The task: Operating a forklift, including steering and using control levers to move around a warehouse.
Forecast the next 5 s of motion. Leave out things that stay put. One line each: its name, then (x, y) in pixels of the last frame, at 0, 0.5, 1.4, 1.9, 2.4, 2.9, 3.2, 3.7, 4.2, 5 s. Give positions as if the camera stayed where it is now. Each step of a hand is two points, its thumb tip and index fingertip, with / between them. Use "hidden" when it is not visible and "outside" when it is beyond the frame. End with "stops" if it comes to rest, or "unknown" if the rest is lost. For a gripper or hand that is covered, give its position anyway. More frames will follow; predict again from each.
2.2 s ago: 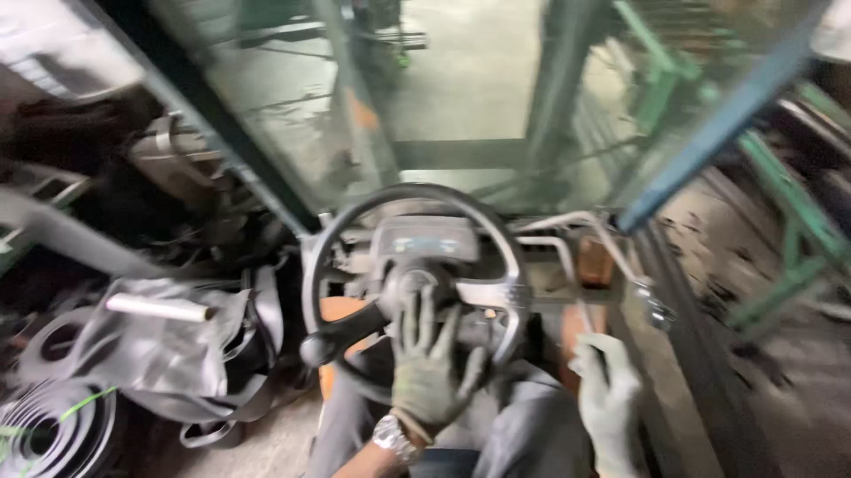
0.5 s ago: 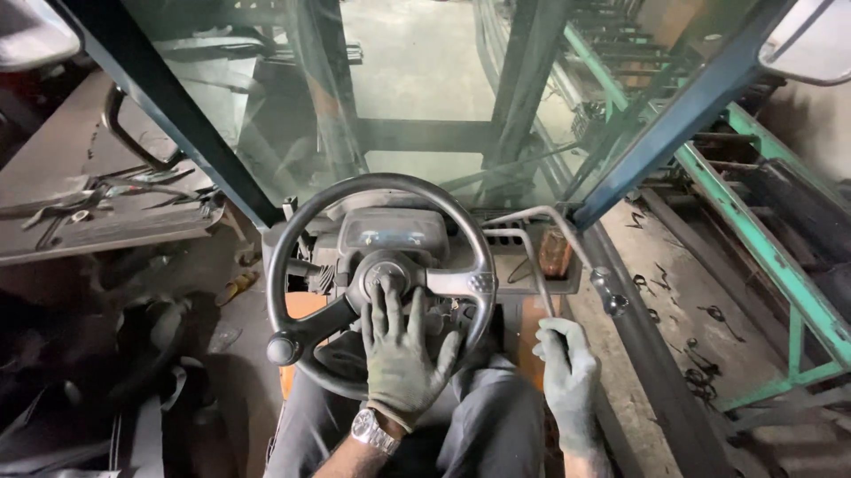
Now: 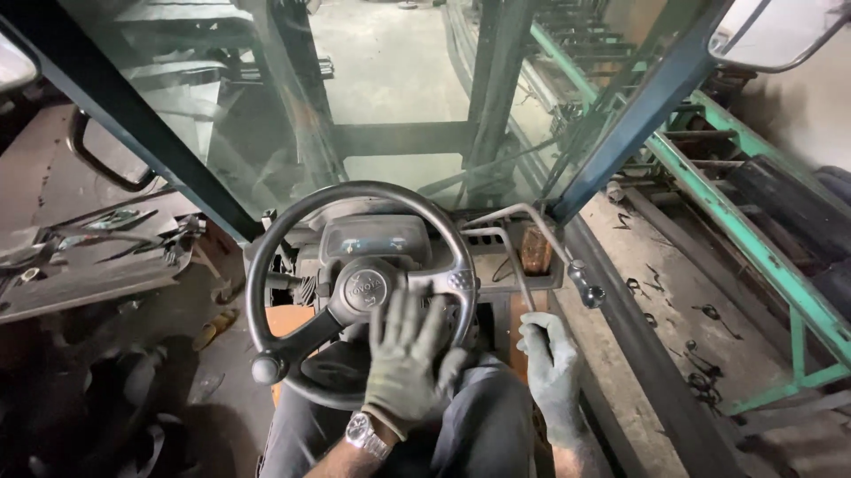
black forklift steering wheel: (363, 291) (363, 248) (371, 179) (372, 156) (378, 129) (386, 92) (387, 78) (386, 63) (385, 45) (379, 16)
bent metal forklift lift lever: (515, 262) (503, 215) (491, 162) (485, 138) (478, 113) (474, 86) (469, 78) (460, 55) (451, 35) (440, 20)
left hand: (454, 347)/(425, 291) (433, 143)/(416, 122) (462, 236)/(463, 206) (444, 95)/(427, 93) (464, 105)/(446, 95) (428, 141)/(426, 113) (376, 82)/(355, 54) (375, 21)/(358, 6) outside outside
right hand: (529, 327)/(526, 319) (513, 271)/(510, 263) (498, 202)/(495, 198) (493, 177)/(491, 174) (486, 150)/(485, 147) (481, 118)/(479, 115) (477, 108)/(475, 107) (469, 81)/(467, 82) (462, 59)/(460, 59) (450, 40)/(450, 42)

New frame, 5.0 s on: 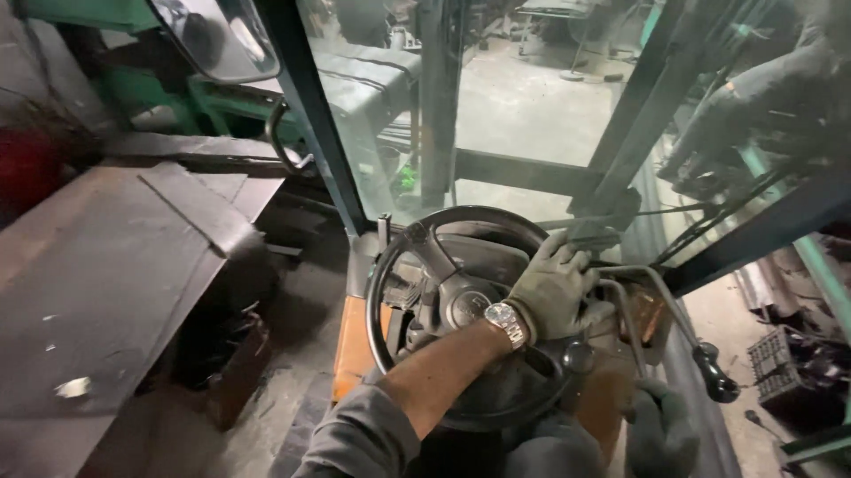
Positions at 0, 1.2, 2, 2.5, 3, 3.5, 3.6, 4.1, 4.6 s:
black forklift steering wheel: (471, 313) (493, 179) (502, 140) (502, 119) (504, 101) (505, 81) (504, 82) (505, 68) (506, 59)
bent metal forklift lift lever: (629, 320) (604, 185) (593, 136) (588, 117) (584, 99) (578, 84) (576, 82) (572, 71) (569, 54)
left hand: (610, 312)/(585, 277) (577, 221)/(578, 215) (568, 98)/(548, 108) (566, 158)/(555, 164) (561, 137)/(557, 139) (559, 111)/(560, 110) (557, 113)/(556, 114) (548, 99)/(545, 98) (564, 48)/(556, 50)
right hand: (643, 396)/(639, 387) (610, 224)/(608, 222) (601, 167)/(597, 168) (593, 144)/(591, 144) (589, 123)/(586, 124) (581, 105)/(578, 107) (579, 103)/(578, 106) (575, 91)/(573, 92) (570, 71)/(569, 74)

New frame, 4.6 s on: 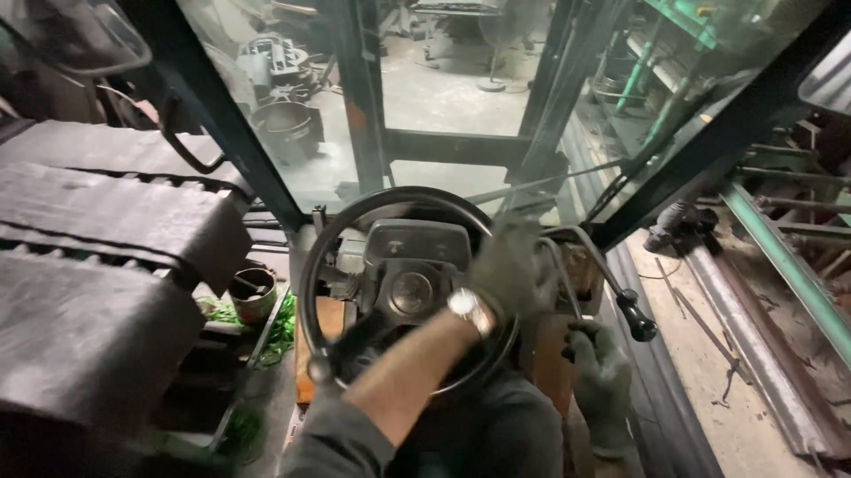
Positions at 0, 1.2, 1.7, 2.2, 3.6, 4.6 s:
black forklift steering wheel: (410, 292) (420, 161) (428, 125) (437, 95) (443, 48) (438, 25)
bent metal forklift lift lever: (565, 272) (528, 144) (522, 110) (516, 82) (506, 30) (492, 9)
left hand: (557, 277)/(530, 262) (504, 216)/(508, 189) (500, 83)/(492, 77) (464, 39)/(452, 43) (502, 58)/(499, 47) (488, 15)/(485, 8)
right hand: (581, 333)/(573, 325) (539, 177)/(535, 177) (534, 137)/(529, 138) (527, 104)/(524, 105) (517, 44)/(513, 46) (502, 20)/(500, 22)

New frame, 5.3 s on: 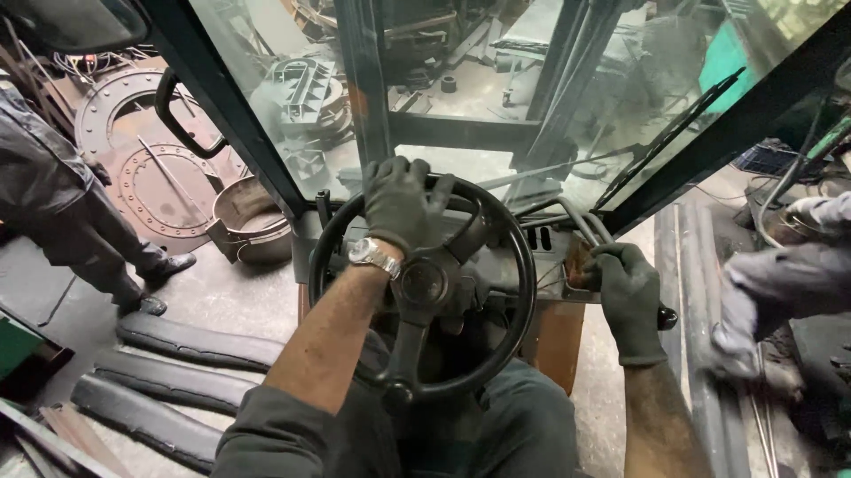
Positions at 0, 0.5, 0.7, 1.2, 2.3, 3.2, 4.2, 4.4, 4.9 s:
black forklift steering wheel: (422, 283) (435, 231) (439, 214) (451, 174) (451, 117) (447, 95) (449, 69) (447, 69) (446, 58)
bent metal forklift lift lever: (576, 218) (567, 171) (563, 154) (557, 122) (535, 63) (521, 38) (512, 22) (511, 20) (508, 11)
left hand: (453, 177)/(425, 174) (393, 166)/(364, 177) (383, 181)/(357, 192) (401, 137)/(374, 130) (548, 110)/(529, 90) (452, 18)/(435, 40) (517, 99)/(515, 80) (521, 74)/(517, 59) (492, 12)/(485, 8)
right hand: (606, 255)/(595, 252) (594, 202)/(585, 201) (589, 183)/(581, 183) (584, 146)/(575, 147) (558, 79)/(551, 82) (542, 50)/(535, 55) (530, 33)/(524, 38) (528, 29)/(523, 34) (523, 20)/(518, 25)

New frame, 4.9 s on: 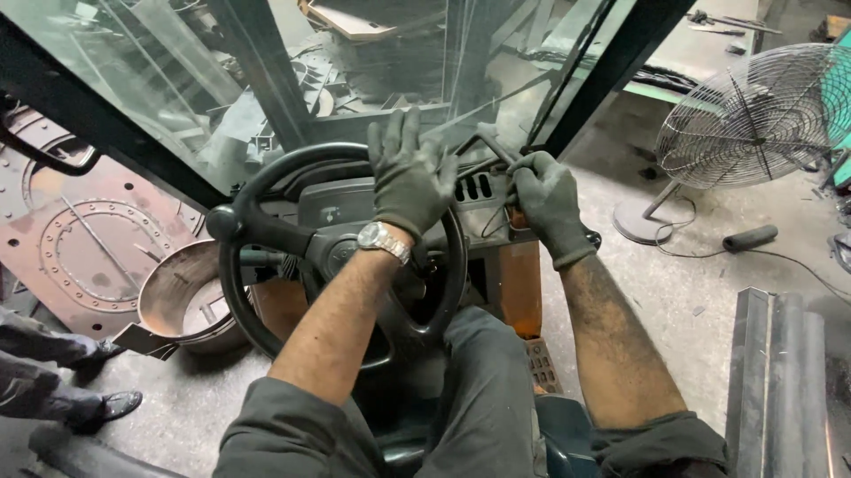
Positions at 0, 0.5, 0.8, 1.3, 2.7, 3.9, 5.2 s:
black forklift steering wheel: (344, 259) (359, 229) (364, 215) (372, 197) (382, 160) stops
bent metal forklift lift lever: (491, 145) (492, 119) (490, 104) (486, 90) (479, 58) stops
left hand: (451, 157)/(440, 140) (479, 149)/(456, 135) (487, 148)/(465, 136) (503, 152)/(481, 140) (501, 120)/(479, 104) stops
right hand: (522, 169)/(511, 174) (521, 140)/(511, 145) (518, 124)/(509, 129) (517, 108)/(508, 114) (510, 73)/(501, 77) stops

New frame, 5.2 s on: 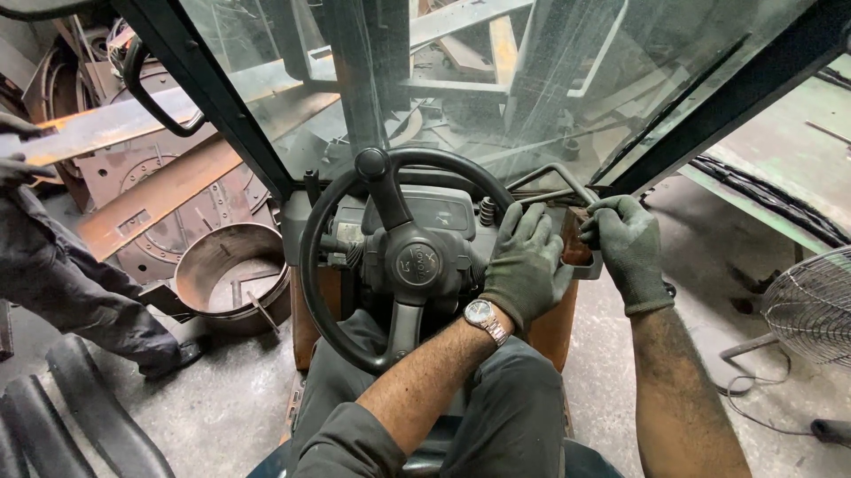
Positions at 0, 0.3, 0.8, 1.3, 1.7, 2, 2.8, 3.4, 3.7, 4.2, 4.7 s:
bent metal forklift lift lever: (568, 178) (568, 180) (570, 203) (570, 202) (574, 206) (574, 203) (571, 194) stops
right hand: (605, 210)/(591, 210) (604, 216)/(591, 215) (601, 248)/(591, 245) (602, 248)/(592, 244) (602, 248)/(591, 245) (601, 248)/(592, 245) (603, 236)/(593, 231) stops

